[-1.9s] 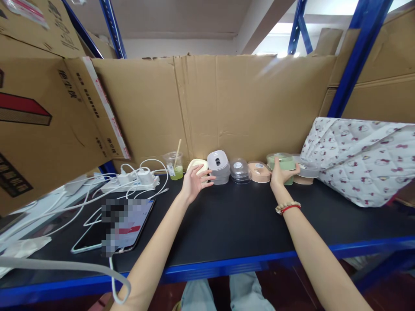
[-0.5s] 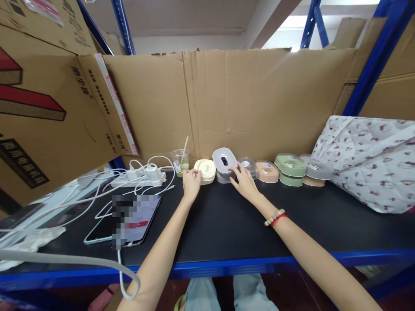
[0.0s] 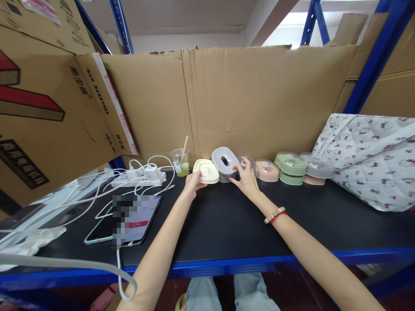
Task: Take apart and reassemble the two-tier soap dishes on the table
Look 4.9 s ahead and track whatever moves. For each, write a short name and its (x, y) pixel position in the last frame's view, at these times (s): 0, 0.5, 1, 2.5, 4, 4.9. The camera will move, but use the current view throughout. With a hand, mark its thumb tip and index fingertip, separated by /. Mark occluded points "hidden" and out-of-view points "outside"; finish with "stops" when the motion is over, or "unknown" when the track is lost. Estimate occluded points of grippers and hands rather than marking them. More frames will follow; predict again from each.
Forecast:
gray slotted soap tray: (225, 161) (225, 162) (214, 168) (213, 175) (219, 176) (220, 176)
clear soap dish lid: (248, 165) (248, 165) (248, 165) (248, 165) (246, 166) (221, 167)
left hand: (202, 176)/(202, 172) (205, 171)/(207, 164) (210, 165)/(208, 165) (206, 168)/(209, 164) (210, 170)/(217, 167) (207, 162)/(216, 162)
right hand: (231, 177)/(232, 170) (225, 176)/(226, 168) (218, 181)/(220, 169) (258, 169)/(264, 164) (238, 176)/(245, 166) (220, 184)/(219, 165)

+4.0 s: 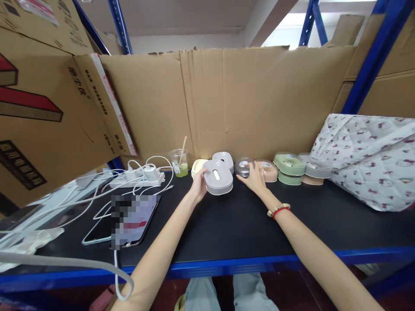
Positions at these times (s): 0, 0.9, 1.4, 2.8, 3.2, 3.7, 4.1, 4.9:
gray slotted soap tray: (217, 176) (218, 176) (216, 173) (263, 165) stops
clear soap dish lid: (244, 167) (219, 167) (215, 167) (264, 159) stops
left hand: (208, 170)/(215, 167) (206, 163)/(215, 162) (206, 164)/(210, 161) (204, 169)/(207, 167) (205, 169)/(207, 168) (199, 173)/(200, 168) (197, 175)/(197, 177) (199, 177)/(198, 173)
right hand: (237, 176)/(243, 166) (218, 185)/(218, 166) (221, 177)/(225, 160) (267, 159)/(270, 164) (262, 161)/(272, 163) (265, 163)/(272, 159) (229, 179)/(224, 166) (230, 178)/(223, 172)

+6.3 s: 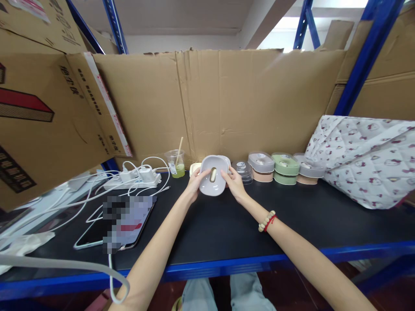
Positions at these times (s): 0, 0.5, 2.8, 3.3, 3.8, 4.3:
clear soap dish lid: (241, 168) (241, 168) (212, 171) (210, 169) (215, 168) (217, 169)
left hand: (212, 170)/(209, 168) (205, 169)/(206, 169) (204, 164)/(206, 164) (202, 164)/(204, 162) (205, 162)/(207, 165) (206, 162)/(209, 165)
right hand: (220, 171)/(219, 167) (226, 170)/(225, 168) (210, 184)/(210, 170) (214, 178)/(218, 162) (226, 168)/(223, 165) (227, 168)/(223, 168)

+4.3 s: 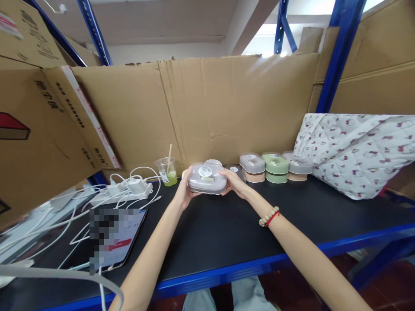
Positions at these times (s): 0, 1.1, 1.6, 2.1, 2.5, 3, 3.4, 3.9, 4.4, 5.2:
gray slotted soap tray: (207, 181) (212, 194) (211, 196) (214, 204) (214, 206) (215, 203) (217, 204) (216, 204) (210, 202) (293, 144)
clear soap dish lid: (207, 175) (212, 185) (211, 190) (213, 196) (212, 188) (214, 194) (216, 195) (216, 195) (210, 194) (294, 139)
left hand: (195, 168)/(199, 171) (213, 189)/(205, 183) (203, 181)/(200, 184) (202, 182)/(203, 185) (209, 200)/(207, 176) (212, 208)/(215, 185) (213, 208)/(215, 187) (213, 209)/(217, 190) (211, 200)/(211, 189) (193, 176)/(194, 178)
right hand: (217, 172)/(213, 172) (212, 198)/(215, 182) (213, 180)/(214, 179) (209, 209)/(203, 189) (214, 198)/(210, 182) (222, 208)/(210, 185) (222, 210)/(213, 187) (224, 207)/(212, 187) (220, 216)/(206, 185) (285, 144)/(298, 137)

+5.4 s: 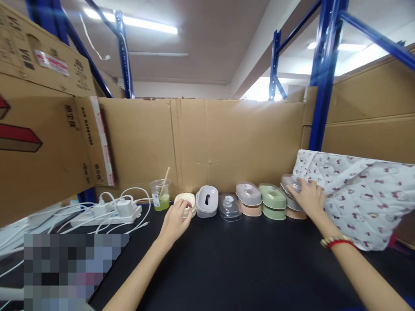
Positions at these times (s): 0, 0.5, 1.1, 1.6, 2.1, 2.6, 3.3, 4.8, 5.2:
cream soap dish base: (185, 201) (185, 201) (185, 201) (185, 201) (185, 201) (183, 201) (183, 196) hidden (194, 235)
gray slotted soap tray: (207, 199) (207, 199) (207, 199) (207, 199) (207, 199) (208, 199) (209, 197) (192, 211) (195, 212)
left hand: (189, 208)/(190, 211) (185, 218)/(190, 216) (202, 227)/(203, 231) (185, 207)/(189, 199) (183, 210)/(183, 206) (183, 212)/(183, 207) (190, 209)/(186, 206) unknown
right hand: (289, 185)/(298, 181) (220, 235)/(216, 239) (204, 236)/(203, 235) (192, 226)/(193, 228) (205, 216)/(204, 205) (206, 214)/(201, 209) (206, 214)/(202, 204) (196, 235)/(188, 226) (194, 218)/(205, 200)

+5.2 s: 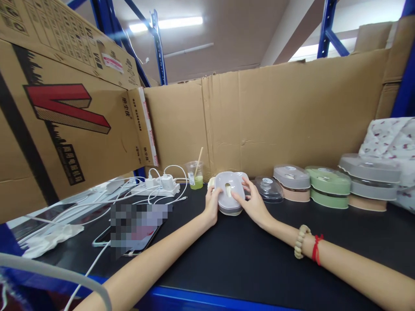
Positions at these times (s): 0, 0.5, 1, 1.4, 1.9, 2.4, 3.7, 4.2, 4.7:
gray slotted soap tray: (229, 190) (230, 194) (234, 201) (236, 206) (234, 199) (231, 196) (232, 199) (234, 202) (234, 203)
clear soap dish lid: (268, 187) (268, 187) (268, 187) (268, 187) (268, 187) (265, 187) (236, 190) (236, 195) (235, 195)
left hand: (221, 190)/(220, 188) (224, 188)/(224, 186) (228, 190)/(232, 190) (230, 189)/(236, 192) (227, 186)/(233, 186) (225, 189)/(228, 186) (222, 186)/(231, 184) (227, 183)/(232, 183) (229, 184)/(231, 185)
right hand: (231, 192)/(240, 177) (236, 194)/(234, 192) (240, 190)/(235, 194) (241, 192)/(238, 197) (234, 202)/(233, 193) (252, 189)/(251, 181) (238, 197)/(234, 183) (234, 209)/(227, 191) (233, 211)/(226, 195)

